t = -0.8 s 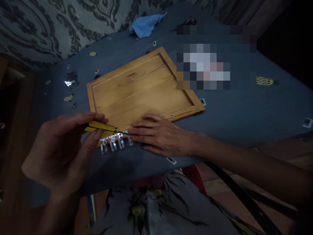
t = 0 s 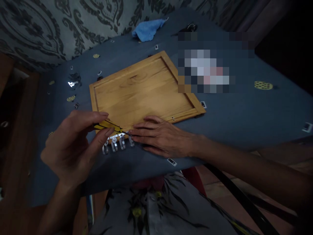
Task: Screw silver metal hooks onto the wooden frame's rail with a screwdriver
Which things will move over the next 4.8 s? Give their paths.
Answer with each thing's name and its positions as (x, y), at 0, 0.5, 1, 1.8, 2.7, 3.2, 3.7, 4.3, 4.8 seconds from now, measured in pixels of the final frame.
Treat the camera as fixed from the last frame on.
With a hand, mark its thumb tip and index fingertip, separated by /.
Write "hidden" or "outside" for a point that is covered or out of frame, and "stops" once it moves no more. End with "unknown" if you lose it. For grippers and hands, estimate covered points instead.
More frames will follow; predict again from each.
yellow and black screwdriver: (110, 125) (109, 122) (109, 123) (109, 124) (109, 130) (79, 132) (90, 131) (98, 130) (101, 131)

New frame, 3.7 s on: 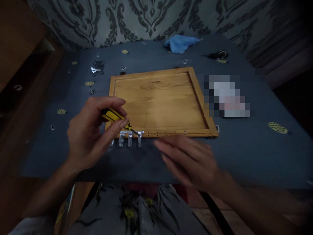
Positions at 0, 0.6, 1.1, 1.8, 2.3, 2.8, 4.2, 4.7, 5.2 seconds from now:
yellow and black screwdriver: (118, 119) (125, 120) (128, 123) (134, 122) (135, 122) (135, 122) hidden hidden (139, 123)
left hand: (126, 121)/(126, 101) (130, 124)/(132, 103) (133, 125)/(139, 112) (137, 125)/(146, 102) (134, 126)/(142, 107) (135, 125)/(142, 108) unknown
right hand: (162, 150)/(150, 137) (160, 140)/(150, 121) (159, 140)/(148, 125) (154, 137)/(141, 122) (155, 137)/(142, 120) (155, 136)/(144, 120) (154, 138)/(142, 124) stops

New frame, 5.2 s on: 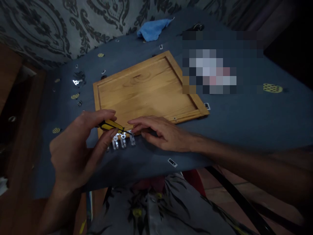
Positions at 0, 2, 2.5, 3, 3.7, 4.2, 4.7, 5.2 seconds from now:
yellow and black screwdriver: (112, 125) (112, 126) (111, 126) (109, 125) (110, 125) (111, 127) (105, 124) (109, 125)
left hand: (111, 131)/(114, 113) (119, 132)/(118, 114) (112, 130)/(104, 112) (112, 130)/(103, 111) (115, 128)/(111, 115) (113, 131)/(109, 110) (109, 127)/(95, 110) (113, 130)/(104, 113)

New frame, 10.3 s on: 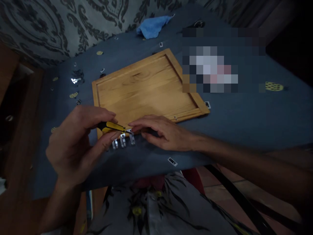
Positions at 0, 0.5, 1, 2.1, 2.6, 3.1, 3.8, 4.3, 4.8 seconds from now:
yellow and black screwdriver: (112, 126) (112, 126) hidden (114, 127) (115, 130) (113, 129) (111, 128) (112, 129) (111, 133)

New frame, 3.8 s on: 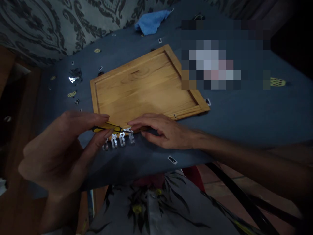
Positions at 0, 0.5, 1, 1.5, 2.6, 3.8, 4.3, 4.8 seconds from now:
yellow and black screwdriver: (109, 127) (109, 128) (109, 132) (100, 125) (110, 130) (97, 126) (105, 124) (107, 125)
left hand: (109, 128)/(109, 116) (112, 130)/(109, 120) (112, 135)/(115, 123) (99, 129)/(93, 111) (119, 131)/(117, 115) (99, 124)/(95, 115) (111, 128)/(100, 110) (114, 129)/(104, 113)

